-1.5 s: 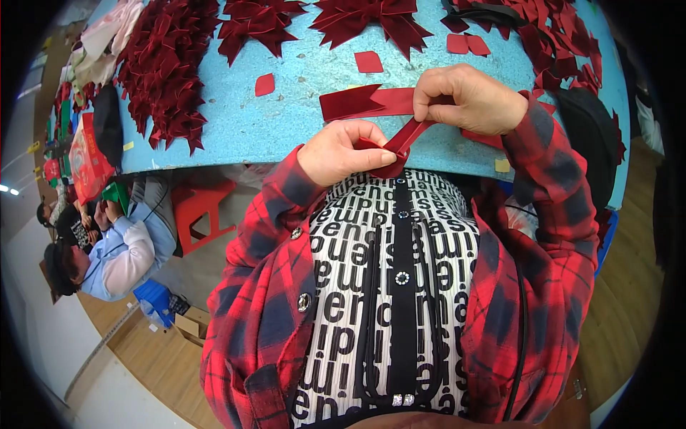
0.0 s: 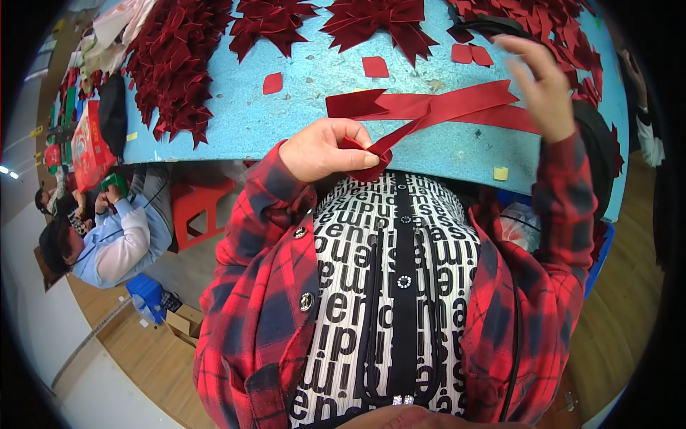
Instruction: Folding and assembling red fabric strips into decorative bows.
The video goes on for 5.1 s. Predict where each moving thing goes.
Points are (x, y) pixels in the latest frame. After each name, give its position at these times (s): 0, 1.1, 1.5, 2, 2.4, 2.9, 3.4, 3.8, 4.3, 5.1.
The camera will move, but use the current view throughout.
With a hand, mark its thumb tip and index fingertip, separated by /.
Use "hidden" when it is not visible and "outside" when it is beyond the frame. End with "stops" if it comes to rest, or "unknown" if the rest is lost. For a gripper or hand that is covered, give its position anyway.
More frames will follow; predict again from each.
red velvet ribbon strip: (384, 148) (371, 156) (367, 148) (370, 149) (363, 152) (334, 96) outside hidden hidden hidden
left hand: (373, 161)/(371, 156) (378, 153)/(372, 150) (373, 135)/(371, 135) (374, 144)/(372, 139) (373, 145)/(369, 142) (346, 106)/(345, 106) outside unknown
right hand: (513, 63)/(503, 42) (384, 145)/(394, 133) (375, 124)/(378, 115) (375, 122)/(390, 120) (376, 136)/(385, 129) (354, 116)/(358, 115) (300, 186)/(292, 158) (139, 245)/(221, 16) unknown

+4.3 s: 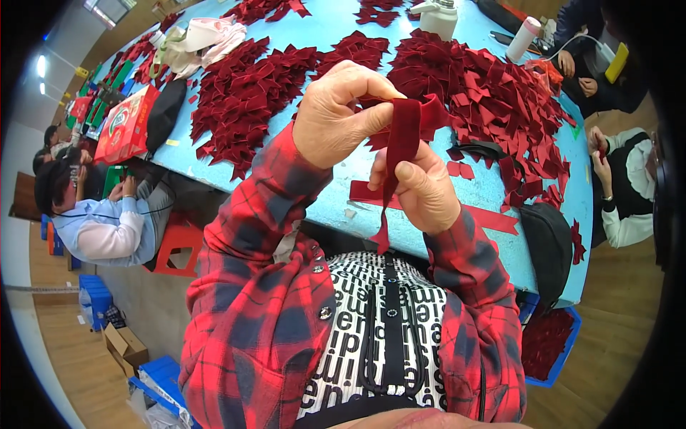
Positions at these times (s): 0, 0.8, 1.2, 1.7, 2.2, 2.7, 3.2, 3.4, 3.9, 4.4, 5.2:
red velvet ribbon strip: (407, 120) (389, 127) (387, 130) (382, 133) (376, 135) (383, 136) (377, 140) (374, 145) (386, 164) (407, 154) (425, 159)
left hand: (396, 110)/(394, 101) (374, 114)/(376, 104) (372, 118)/(373, 106) (368, 123)/(367, 111) (361, 125)/(365, 115) (360, 124)/(365, 116) (359, 129)/(361, 121) (357, 128)/(355, 123) (381, 146)/(378, 142) (401, 137)/(397, 131) (413, 144)/(408, 140)
right hand: (410, 163)/(382, 149) (411, 148)/(366, 132) (413, 155)/(370, 142) (401, 158)/(366, 148) (380, 162)/(366, 156) (393, 151)/(372, 142) (386, 157)/(365, 140) (388, 162)/(391, 143) (386, 176)/(399, 151) (402, 166)/(414, 147) (423, 169)/(431, 157)

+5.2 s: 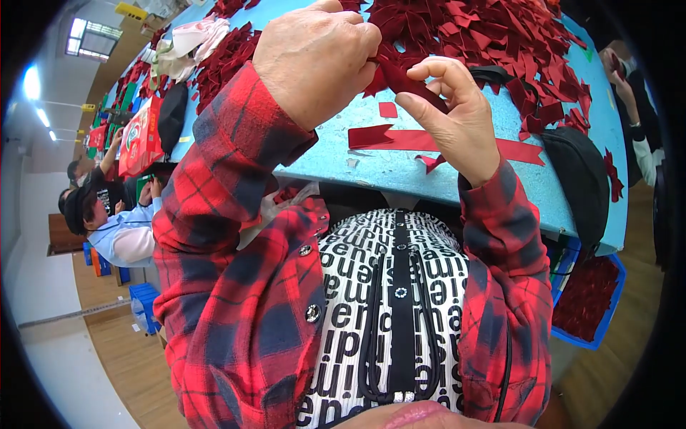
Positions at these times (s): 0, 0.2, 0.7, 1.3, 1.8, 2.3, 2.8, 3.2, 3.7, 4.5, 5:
red velvet ribbon strip: (399, 79) (394, 75) (384, 93) (390, 143) (395, 148) (390, 151) (385, 159) (385, 157) (387, 132) (369, 68) (350, 60)
left hand: (369, 58)/(358, 53) (363, 64)/(355, 57) (361, 93)/(354, 85) (381, 154)/(372, 145) (387, 159)/(377, 150) (381, 161)/(375, 152) (383, 159)/(377, 150) (383, 159)/(377, 152) (387, 137)/(379, 137) (366, 64)/(365, 65) (347, 54)/(349, 55)
right hand: (402, 98)/(412, 77) (408, 93)/(410, 68) (414, 93)/(404, 80) (415, 126)/(402, 124) (425, 133)/(413, 140) (415, 137)/(406, 142) (393, 146)/(404, 140) (393, 144)/(396, 136) (395, 132)/(398, 129) (375, 80)/(375, 75) (370, 78)/(351, 55)

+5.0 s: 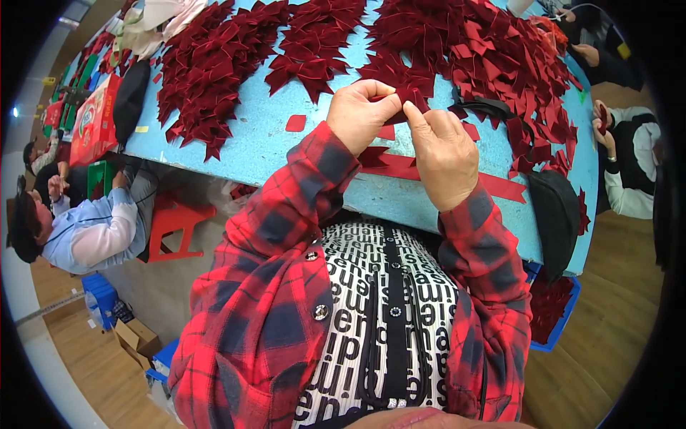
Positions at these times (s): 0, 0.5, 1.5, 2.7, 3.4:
red velvet ribbon strip: (403, 105) (407, 110) (407, 113) (455, 116) (437, 116)
left hand: (399, 96)/(398, 96) (406, 104)/(404, 100) (404, 108)/(405, 105) (453, 105)/(448, 99) (434, 97)/(429, 100)
right hand: (420, 131)/(410, 106) (427, 135)/(416, 113) (429, 142)/(418, 112) (449, 152)/(433, 129) (429, 160)/(418, 146)

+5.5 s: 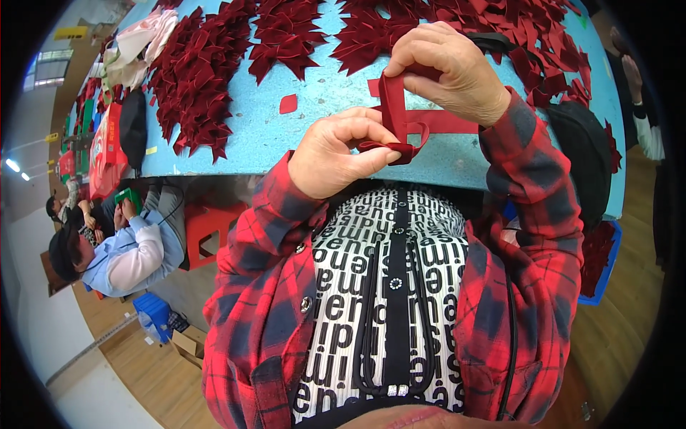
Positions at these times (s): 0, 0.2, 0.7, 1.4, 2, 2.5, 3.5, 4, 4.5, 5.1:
red velvet ribbon strip: (397, 131) (402, 133) (375, 133) (365, 137) (366, 136) (368, 139) (377, 139) (378, 101) (382, 146) (447, 133)
left hand: (393, 156)/(394, 145) (396, 158)/(399, 149) (374, 142)/(375, 135) (362, 147)/(365, 139) (364, 147)/(365, 141) (358, 120)/(354, 118) (363, 118)/(366, 104) (357, 62)/(361, 35) (390, 112)/(389, 91) (433, 106)/(452, 83)
right hand: (410, 77)/(399, 67) (413, 82)/(402, 73) (389, 143)/(389, 126) (368, 152)/(362, 130) (368, 155)/(364, 129) (365, 152)/(365, 127) (375, 154)/(376, 137) (382, 125)/(384, 102) (379, 165)/(378, 151) (401, 124)/(397, 108)

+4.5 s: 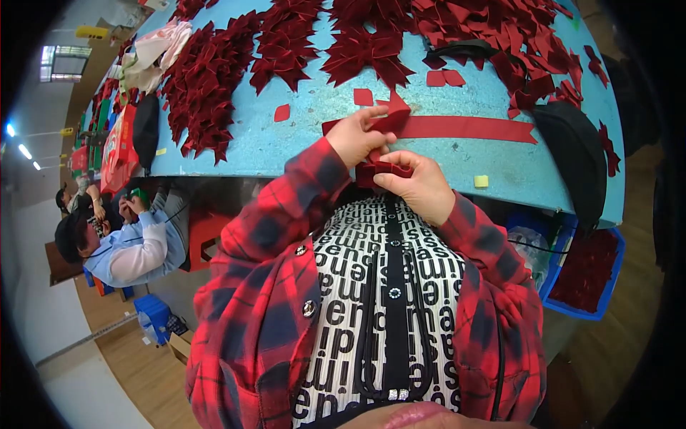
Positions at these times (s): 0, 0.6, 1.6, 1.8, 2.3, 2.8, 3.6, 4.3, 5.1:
red velvet ribbon strip: (379, 161) (444, 151) (370, 128) (369, 133) (362, 146) (358, 149) (375, 147) stops
left hand: (388, 129)/(387, 108) (432, 129)/(450, 107) (353, 126)/(349, 101) (350, 128)/(361, 110) (352, 139)/(361, 128) (359, 145)/(366, 143) (379, 144)/(384, 141) (377, 140)/(384, 133) (379, 140)/(384, 140)
right hand: (377, 180)/(376, 166) (400, 141)/(396, 125) (377, 126)/(371, 111) (377, 132)/(372, 117) (366, 146)/(366, 130) (368, 152)/(366, 134) (383, 152)/(381, 133) unknown

